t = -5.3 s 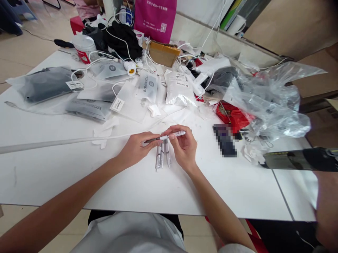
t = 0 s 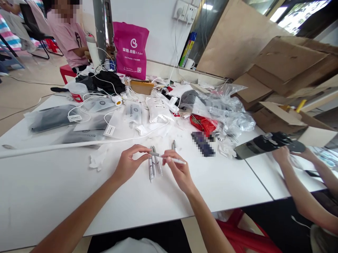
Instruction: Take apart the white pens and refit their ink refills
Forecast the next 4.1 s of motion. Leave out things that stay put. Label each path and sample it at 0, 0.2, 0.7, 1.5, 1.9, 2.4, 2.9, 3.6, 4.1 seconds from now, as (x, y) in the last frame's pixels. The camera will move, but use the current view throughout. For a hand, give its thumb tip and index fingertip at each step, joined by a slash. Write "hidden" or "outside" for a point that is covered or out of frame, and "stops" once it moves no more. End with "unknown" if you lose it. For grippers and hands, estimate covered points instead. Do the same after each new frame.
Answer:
white pen with grey grip: (168, 158) (182, 158) (178, 151) (174, 144) stops
white pen with grey grip: (151, 167) (151, 167) (151, 167) (144, 168) (148, 149) (151, 147) (154, 149) (153, 150) (152, 152)
left hand: (152, 155)/(151, 152) (148, 153)/(147, 147) (146, 156)/(149, 154) (145, 161)/(146, 159) (148, 154)/(150, 153) (150, 151)/(148, 146) (148, 149)/(150, 149) (144, 150)/(148, 147) (143, 151)/(144, 155)
right hand: (166, 160)/(161, 160) (183, 165)/(180, 157) (175, 161)/(175, 146) (170, 143)/(170, 140) (171, 146)/(170, 146) (158, 152)/(154, 150) (158, 152)/(156, 151) (159, 151)/(155, 151) (156, 154)/(156, 155)

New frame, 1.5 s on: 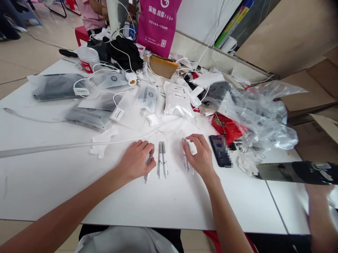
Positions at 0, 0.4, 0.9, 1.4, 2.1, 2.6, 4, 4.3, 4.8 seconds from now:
white pen with grey grip: (148, 166) (158, 147) (162, 146) (164, 149) (162, 148) (160, 151) (160, 151) (159, 151) (168, 142)
left hand: (151, 158)/(152, 156) (156, 153)/(159, 152) (160, 152)/(158, 144) (158, 148)/(160, 149) (153, 148)/(157, 145) (152, 149)/(151, 152) (155, 152)/(156, 149) (154, 149)/(150, 155) (147, 141)/(148, 144)
right hand: (184, 144)/(185, 140) (184, 148)/(183, 148) (169, 154)/(164, 150) (168, 152)/(165, 150) (169, 150)/(165, 149) (165, 154)/(164, 153) (166, 153)/(161, 153) (166, 151)/(160, 148) (178, 145)/(174, 144)

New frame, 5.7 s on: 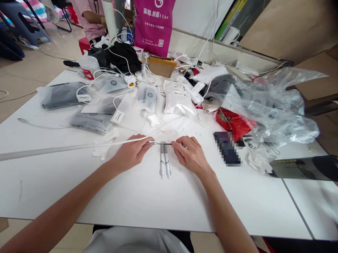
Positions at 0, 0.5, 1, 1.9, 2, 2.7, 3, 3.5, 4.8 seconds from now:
white pen with grey grip: (166, 143) (164, 147) (168, 142) (161, 149) (163, 147) (163, 148) (160, 150) (173, 149) (171, 153)
left hand: (151, 145)/(154, 143) (154, 150)/(159, 150) (151, 144)/(157, 138) (157, 152)/(159, 141) (156, 150)/(157, 140) (154, 149)/(157, 148) (157, 154)/(164, 149) (158, 154)/(162, 154) (163, 159)/(161, 166)
right hand: (177, 146)/(172, 146) (173, 149)/(167, 149) (180, 145)/(174, 144) (170, 151)/(165, 150) (173, 149)/(169, 148) (173, 149)/(167, 149) (170, 152)/(159, 150) (171, 153)/(182, 139) (172, 158)/(182, 142)

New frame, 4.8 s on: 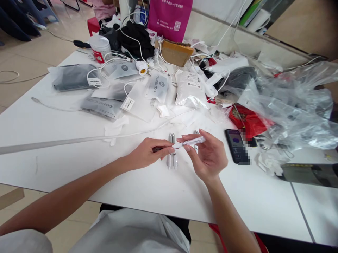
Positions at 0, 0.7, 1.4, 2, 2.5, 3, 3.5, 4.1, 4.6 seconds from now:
white pen with grey grip: (184, 143) (181, 143) (183, 142) (182, 141) (180, 142) (178, 137) (201, 130) (186, 133) (176, 136)
left hand: (174, 149)/(171, 156) (173, 146)/(174, 148) (172, 145)/(173, 148) (172, 143)/(172, 146) (172, 143)/(171, 143) (168, 142)/(170, 143) (169, 141)/(168, 141) stops
right hand: (184, 148)/(201, 132) (179, 145)/(180, 140) (186, 140)/(184, 140) (183, 140)/(182, 140) (179, 143)/(178, 143) (177, 137)/(177, 133) (214, 125)/(201, 124) (198, 130)/(189, 130) (181, 135)/(178, 132)

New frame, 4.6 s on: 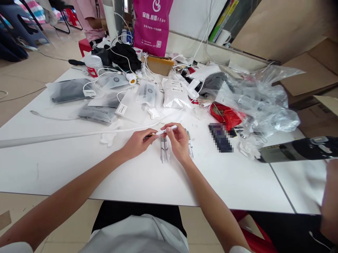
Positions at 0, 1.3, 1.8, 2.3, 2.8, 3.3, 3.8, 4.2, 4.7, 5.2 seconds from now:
white pen with grey grip: (164, 131) (156, 135) (158, 136) (158, 137) (157, 136) (164, 131) (168, 131) (169, 128) (167, 130) (167, 130)
left hand: (159, 136)/(157, 136) (157, 136)/(156, 133) (155, 136)/(156, 134) (154, 136)/(156, 136) (155, 136)/(156, 136) (153, 131)/(154, 128) (154, 131)/(151, 133) (156, 135)/(153, 134) stops
right hand: (167, 128)/(166, 127) (159, 138)/(158, 136) (160, 137)/(160, 137) (158, 139)/(158, 140) (159, 138)/(157, 139) (164, 131)/(164, 132) (168, 128)/(170, 131) (181, 121)/(176, 125) (174, 124)/(172, 129) (174, 125)/(171, 130)

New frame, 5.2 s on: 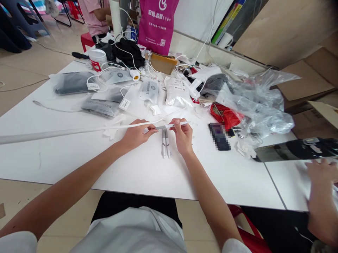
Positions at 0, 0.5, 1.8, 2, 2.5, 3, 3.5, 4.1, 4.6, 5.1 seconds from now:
white pen with grey grip: (169, 126) (168, 126) (216, 131) (209, 139) (191, 144) hidden hidden hidden hidden (192, 135)
white pen with grey grip: (163, 143) (163, 143) (159, 143) (155, 138) (155, 140) (171, 129) (172, 125) (173, 126) (171, 127) (163, 129)
left hand: (157, 130)/(154, 132) (155, 129)/(150, 131) (163, 147)/(163, 147) (160, 140)/(158, 138) (161, 131)/(161, 128) (162, 131)/(157, 128) (161, 128)/(160, 131) (157, 124)/(156, 133) (163, 132)/(159, 129) (158, 126)/(153, 134)
right hand: (176, 121)/(173, 125) (174, 121)/(172, 128) (238, 127)/(225, 125) (208, 143)/(208, 138) (187, 155)/(188, 143) (175, 137)/(176, 133) (178, 124)/(175, 125) (181, 123)/(178, 124) (178, 124)/(178, 124) (169, 134)/(163, 127)

